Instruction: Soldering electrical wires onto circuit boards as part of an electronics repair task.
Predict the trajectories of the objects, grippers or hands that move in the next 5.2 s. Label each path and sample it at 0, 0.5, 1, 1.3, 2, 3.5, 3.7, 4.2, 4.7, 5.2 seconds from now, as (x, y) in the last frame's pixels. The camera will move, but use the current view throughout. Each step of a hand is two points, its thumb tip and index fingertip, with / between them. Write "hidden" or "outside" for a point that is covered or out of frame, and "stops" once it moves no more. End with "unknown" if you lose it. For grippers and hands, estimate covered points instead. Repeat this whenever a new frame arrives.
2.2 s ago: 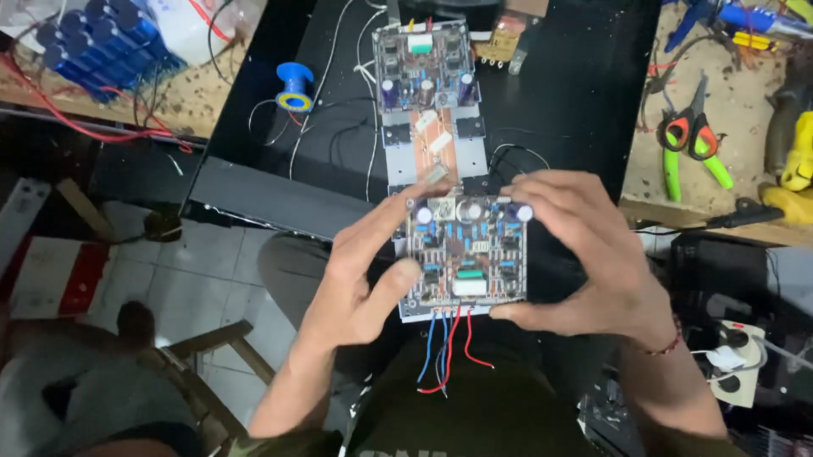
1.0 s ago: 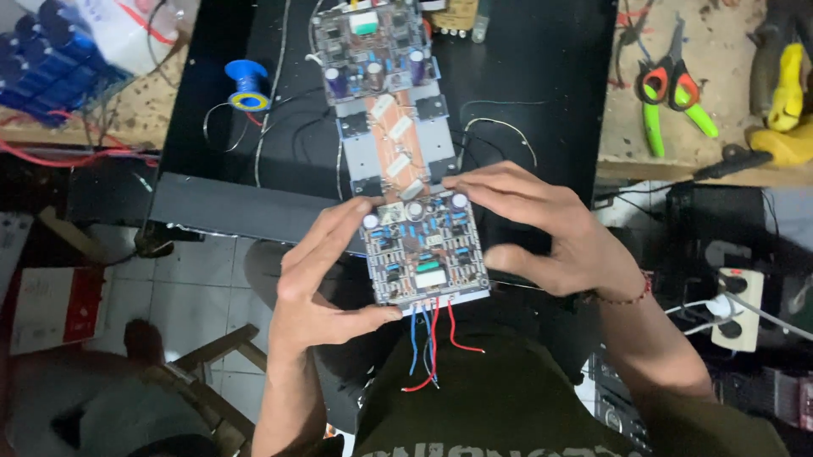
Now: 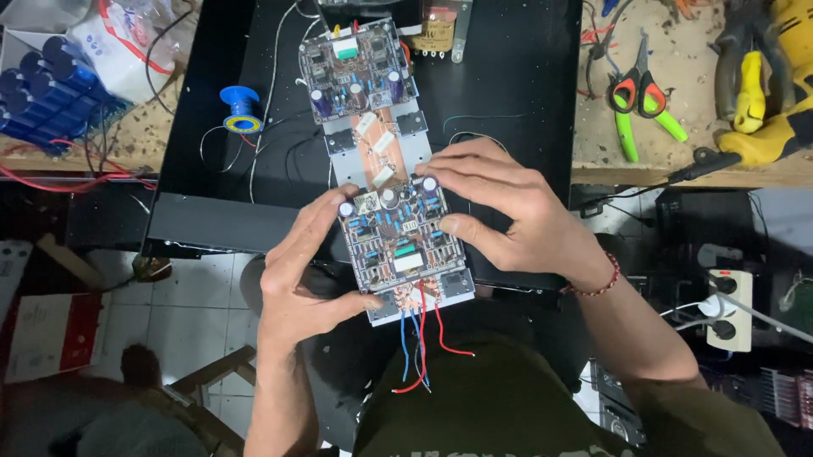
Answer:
left hand: (383, 299)/(337, 201) (378, 302)/(334, 206) (349, 267)/(342, 197) (384, 291)/(342, 198) (391, 291)/(341, 206) (377, 295)/(335, 209) (381, 296)/(335, 209) (376, 290)/(336, 206) stops
right hand: (441, 222)/(432, 176) (437, 226)/(430, 181) (450, 213)/(435, 174) (461, 222)/(442, 184) (471, 240)/(455, 205) (451, 361)/(451, 345) (441, 361)/(452, 349) (462, 374)/(455, 363) (465, 386)/(456, 370) (481, 345)/(470, 332)

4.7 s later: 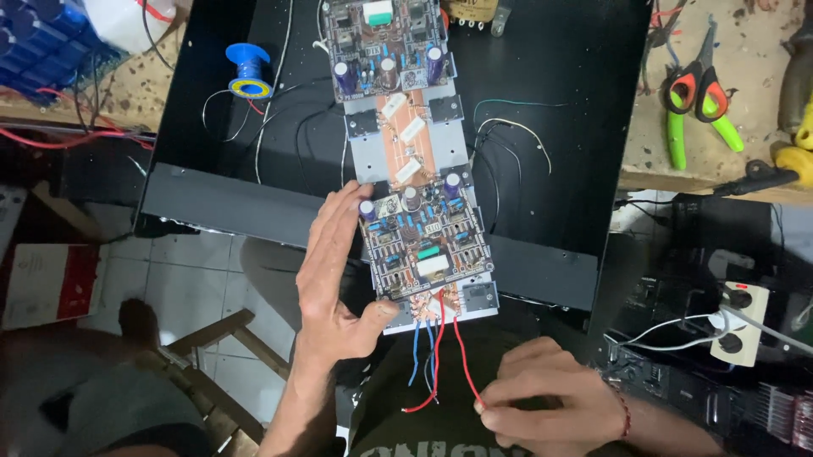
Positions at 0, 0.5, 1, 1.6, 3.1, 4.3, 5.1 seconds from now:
blue square circuit board: (423, 239) (422, 238) (427, 242) (438, 235) (415, 271) (416, 252) (398, 267)
short red wire: (464, 362) (463, 355) (463, 359) (463, 360) (461, 345) (431, 308) (415, 317)
left hand: (397, 309)/(358, 207) (400, 306)/(356, 208) (429, 327)/(370, 218) (456, 295)/(457, 209) (459, 332)/(433, 232) (415, 327)/(397, 213) (399, 336)/(357, 229)
right hand: (484, 419)/(476, 401) (505, 376)/(497, 365) (494, 385)/(480, 358) (491, 389)/(479, 387) (476, 351)/(476, 336) (422, 327)/(430, 313) (420, 334)/(412, 312)

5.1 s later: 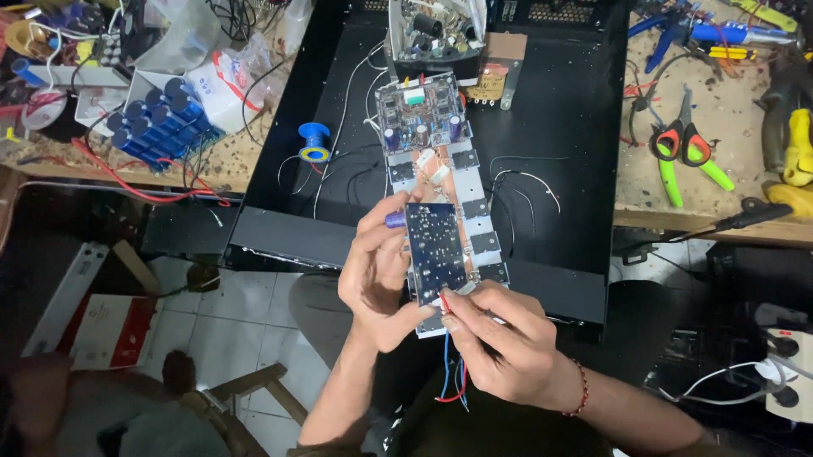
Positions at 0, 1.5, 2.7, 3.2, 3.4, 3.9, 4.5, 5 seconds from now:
blue square circuit board: (434, 251) (405, 278) (387, 262) stops
short red wire: (447, 308) (412, 337) hidden (437, 348) (434, 342) (429, 333) stops
orange-handled soldering iron: hidden hidden (672, 37) (629, 100) (608, 130) (541, 228) (527, 260) (517, 266)
left hand: (436, 304)/(405, 228) (361, 308)/(378, 282) unknown
right hand: (451, 315)/(445, 295) (430, 350)/(415, 348) (688, 36)/(704, 25) unknown

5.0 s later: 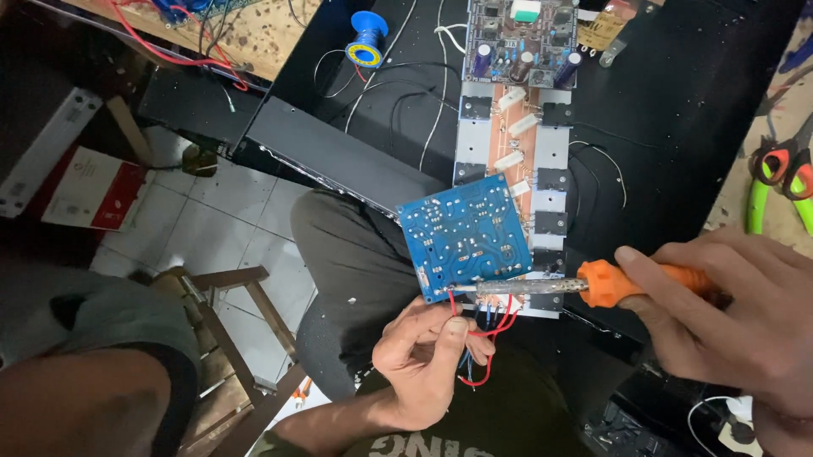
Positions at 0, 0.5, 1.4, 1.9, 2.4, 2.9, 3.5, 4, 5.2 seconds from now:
orange-handled soldering iron: (605, 283) (599, 282) (598, 284) (601, 287) (601, 288) (602, 288) (605, 288) (606, 289) (635, 276)
right hand: (631, 307)/(617, 257) (623, 303)/(607, 254) (624, 309)/(610, 259) (629, 314)/(614, 264) (632, 314)/(617, 266) (634, 308)/(619, 265) (634, 312)/(623, 264) (636, 313)/(622, 265) (666, 305)/(661, 254)

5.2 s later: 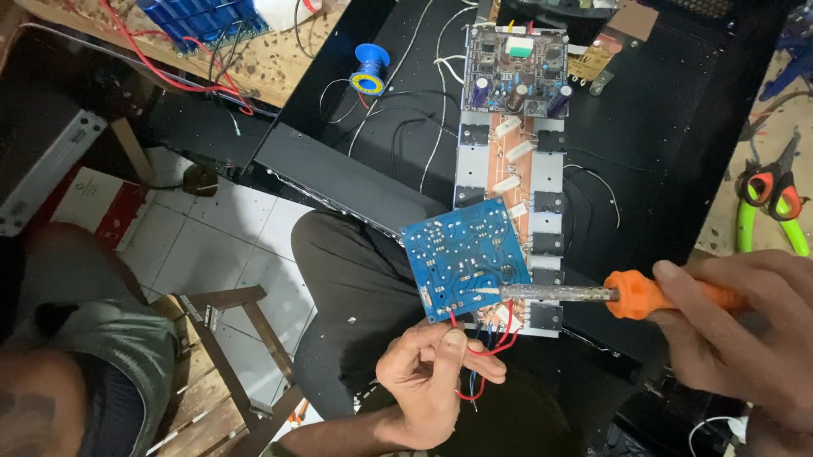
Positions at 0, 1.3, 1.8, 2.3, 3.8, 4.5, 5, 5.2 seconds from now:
orange-handled soldering iron: (631, 294) (601, 306) (602, 307) (604, 306) (620, 301) stops
right hand: (662, 323)/(655, 273) (623, 313)/(616, 284) (630, 327)/(621, 293) (632, 327)/(623, 291) (648, 329)/(643, 287) (653, 331)/(644, 284) (650, 330)/(646, 286) (670, 340)/(648, 285)

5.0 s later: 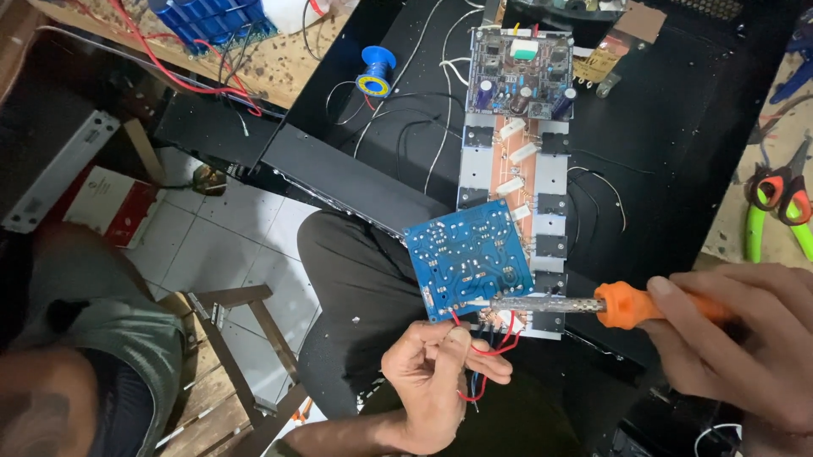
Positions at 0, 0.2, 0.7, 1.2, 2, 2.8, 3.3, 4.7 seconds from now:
blue square circuit board: (467, 260) (467, 260) (467, 260) (467, 260) (467, 260) (467, 260) (485, 274) (534, 239)
long red wire: (485, 380) (485, 380) (485, 380) (488, 362) (474, 345) (481, 362) stops
orange-handled soldering iron: (622, 305) (623, 302) (640, 304) (642, 311) (618, 307) (615, 240) (650, 258) outside
left hand: (460, 333)/(467, 334) (459, 335)/(468, 336) (432, 381)/(445, 354) (462, 381)/(458, 370) (433, 351)/(433, 330) (403, 262)/(422, 234) (455, 259)/(482, 264) (593, 240)/(572, 208)
right hand: (653, 335)/(650, 291) (673, 345)/(651, 289) (668, 326)/(675, 291) (659, 336)/(676, 295) (630, 328)/(645, 290) (628, 273)/(650, 242) (660, 286)/(688, 259) outside

